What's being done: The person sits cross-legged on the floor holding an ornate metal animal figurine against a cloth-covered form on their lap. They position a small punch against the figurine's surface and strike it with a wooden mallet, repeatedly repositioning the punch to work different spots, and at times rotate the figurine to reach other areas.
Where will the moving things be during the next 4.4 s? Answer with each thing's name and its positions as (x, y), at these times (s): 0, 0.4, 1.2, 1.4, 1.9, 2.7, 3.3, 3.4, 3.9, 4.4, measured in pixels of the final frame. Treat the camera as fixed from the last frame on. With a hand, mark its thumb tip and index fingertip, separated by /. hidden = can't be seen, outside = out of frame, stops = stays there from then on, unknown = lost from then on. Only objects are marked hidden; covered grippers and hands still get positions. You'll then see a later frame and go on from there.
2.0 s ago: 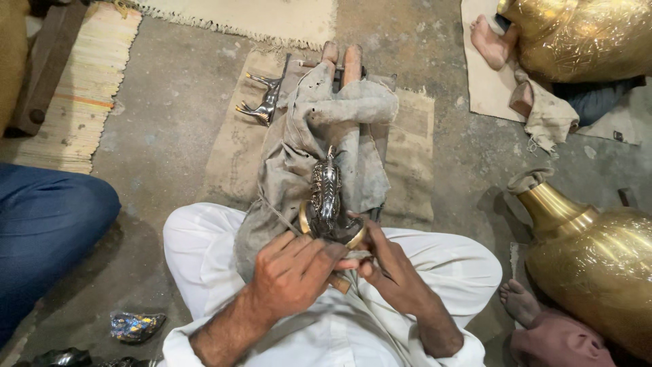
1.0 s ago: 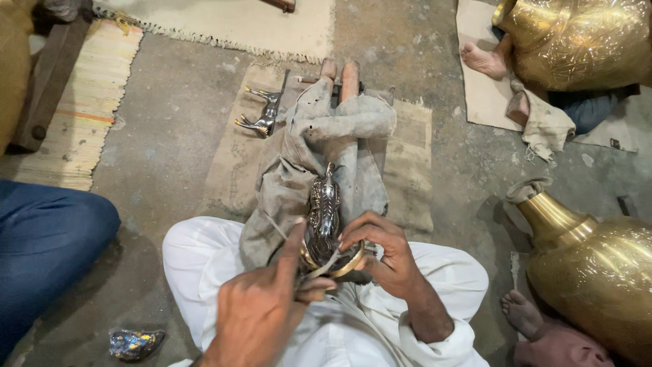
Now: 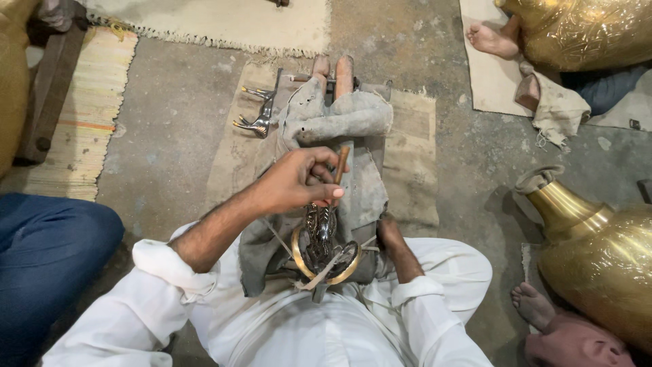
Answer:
small brown punch: (340, 169) (358, 206) stops
long dark wooden mallet stick: hidden (428, 214) (427, 217) (430, 216) (444, 214) (436, 213) (424, 219) (446, 212) (431, 213) (455, 214)
left hand: (341, 193)/(346, 171) (349, 226)/(362, 199) (351, 223)/(363, 197) (349, 223)/(359, 197) (349, 224)/(364, 197) (349, 220)/(360, 195) stops
right hand: (374, 202)/(362, 211) (421, 218)/(410, 213) (432, 235)/(435, 213) (428, 231)/(436, 216) (428, 231)/(439, 210) (431, 223)/(443, 213) (429, 237)/(437, 213) (431, 227)/(443, 210) (426, 228)/(438, 215) (427, 226)/(438, 217)

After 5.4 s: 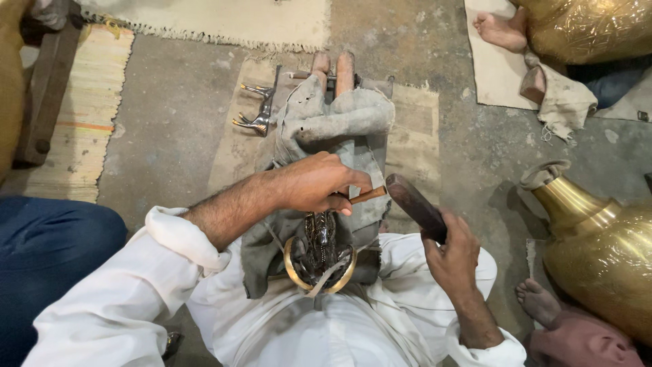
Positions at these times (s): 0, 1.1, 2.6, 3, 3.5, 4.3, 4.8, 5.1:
small brown punch: (362, 197) (361, 195) (356, 190) (358, 191) (360, 193) (352, 186) (354, 188) (353, 192)
long dark wooden mallet stick: (423, 214) (427, 215) (462, 208) (456, 198) (437, 209) (439, 204) (446, 192) (424, 204)
left hand: (350, 216)/(364, 194) (347, 214)/(361, 190) (345, 210)/(359, 186) (344, 210)/(361, 188) (345, 211)/(365, 191) (342, 207)/(353, 185) (340, 208)/(355, 184) (339, 210)/(354, 190)
right hand: (422, 226)/(435, 211) (427, 223)/(438, 207) (427, 219)/(436, 210) (424, 213)/(435, 204) (422, 222)/(434, 209) (426, 214)/(439, 203) (425, 209)/(436, 192) (422, 210)/(436, 199)

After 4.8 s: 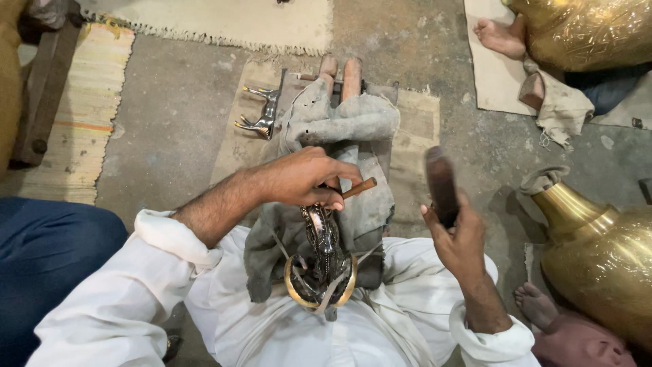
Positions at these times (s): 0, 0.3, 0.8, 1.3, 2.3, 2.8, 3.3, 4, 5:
ornate dark metal animal figurine with gold horns: (323, 239) (323, 239) (323, 239) (323, 239) (323, 239) (323, 239) (325, 235) (339, 254) (339, 254)
small brown punch: (354, 191) (353, 195) (351, 192) (349, 185) (338, 182) (310, 148) (325, 147) (298, 182) (343, 197)
long dark wooden mallet stick: (444, 196) (423, 207) (429, 207) (432, 184) (452, 175) (375, 224) (354, 229) (399, 239) (424, 234)
gray cloth cord: (331, 290) (331, 290) (331, 290) (331, 290) (331, 290) (331, 290) (331, 290) (342, 297) (356, 296)
left hand: (340, 210)/(355, 186) (339, 212)/(354, 192) (338, 211)/(355, 188) (339, 207)/(351, 184) (331, 204)/(339, 176) (320, 162)/(314, 144) (336, 155)/(331, 147) (309, 199)/(304, 181) (343, 215)/(348, 186)
right hand: (423, 212)/(434, 195) (421, 214)/(434, 203) (425, 214)/(437, 201) (423, 195)/(435, 176) (425, 193)/(436, 183) (360, 245)/(361, 227) (351, 274)/(340, 224) (382, 250)/(379, 243) (409, 251)/(402, 237)

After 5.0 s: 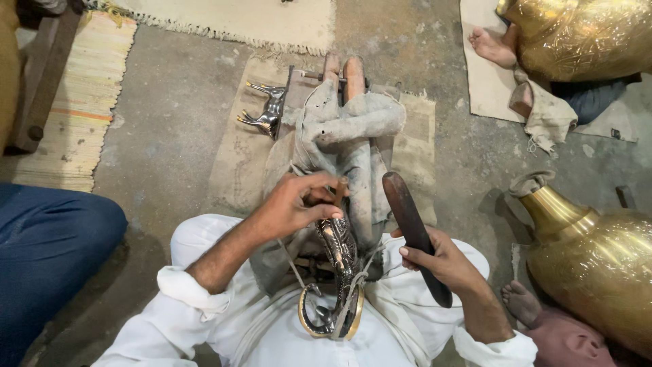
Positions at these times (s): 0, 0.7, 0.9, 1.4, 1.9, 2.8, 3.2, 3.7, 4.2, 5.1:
small brown punch: (339, 196) (344, 198) (344, 198) (343, 197) (347, 199) (352, 204) (350, 206) (350, 207) (319, 185) (322, 182)
long dark wooden mallet stick: (416, 234) (432, 186) (433, 185) (437, 187) (436, 183) (449, 185) (454, 190) (451, 199) (433, 206) (414, 131)
left hand: (339, 214)/(345, 185) (342, 219)/(343, 193) (343, 218)/(343, 192) (341, 217)/(342, 192) (343, 220)/(348, 192) (344, 223)/(354, 196) (341, 222)/(353, 202) (339, 220)/(355, 201) (325, 204)/(321, 183) (335, 198)/(321, 185)
right hand: (401, 250)/(394, 237) (438, 199)/(428, 164) (437, 199)/(428, 166) (438, 197)/(431, 171) (441, 191)/(441, 172) (443, 199)/(442, 178) (443, 201)/(446, 180) (448, 204)/(446, 180) (423, 227)/(431, 213) (402, 142)/(384, 125)

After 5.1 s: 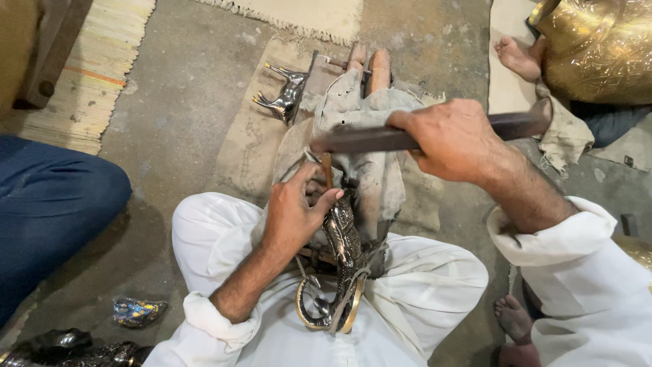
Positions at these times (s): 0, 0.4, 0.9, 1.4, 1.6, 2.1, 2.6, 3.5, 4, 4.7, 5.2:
small brown punch: (328, 174) (335, 174) (340, 172) (339, 175) (340, 177) (339, 179) (340, 180) (338, 188) (339, 189) (336, 196) (335, 199)
long dark wooden mallet stick: (428, 134) (409, 100) (432, 126) (420, 120) (428, 126) (426, 134) (427, 132) (423, 144) (422, 144) (424, 151) (423, 151)
left hand: (339, 192)/(327, 177) (343, 189)/(333, 169) (351, 190)/(339, 169) (350, 192)/(337, 178) (353, 196)/(338, 180) (347, 194)/(335, 175) (350, 197)/(338, 185) (349, 203)/(336, 186) (351, 206)/(337, 189) (345, 211)/(334, 192) (342, 214)/(332, 197)
right hand: (413, 144)/(397, 124) (403, 130)/(411, 97) (420, 140)/(407, 114) (417, 140)/(410, 113) (418, 139)/(409, 114) (420, 143)/(406, 117) (425, 145)/(408, 121) (423, 152)/(407, 133) (425, 151)/(416, 132) (429, 160)/(417, 137) (426, 167)/(421, 140)

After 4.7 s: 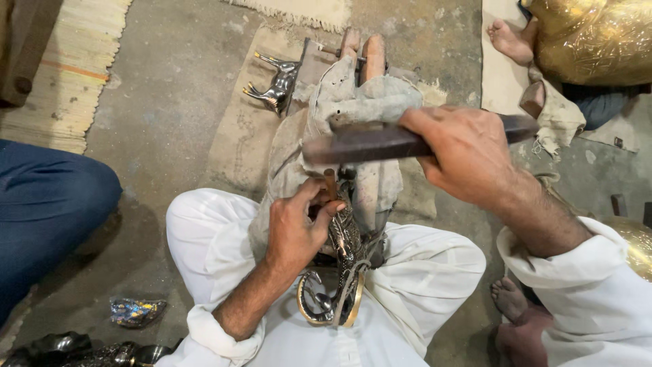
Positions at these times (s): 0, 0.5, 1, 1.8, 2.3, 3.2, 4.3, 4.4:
small brown punch: (332, 188) (331, 191) (332, 200) (334, 206) (337, 207) stops
long dark wooden mallet stick: (419, 140) (418, 139) (417, 142) (440, 161) (437, 162) (437, 165) (442, 166) (436, 157)
left hand: (341, 202)/(329, 184) (339, 206)/(328, 189) (339, 211)/(331, 193) (343, 214)/(336, 200) (342, 219)/(338, 198) (346, 218)/(340, 198) (348, 220)/(340, 202) (347, 220)/(338, 205)
right hand: (424, 148)/(411, 125) (421, 156)/(416, 128) (427, 158)/(420, 139) (435, 164)/(425, 149) (441, 168)/(433, 148) (438, 169)/(437, 151) (440, 173)/(433, 154) (437, 167)/(435, 148)

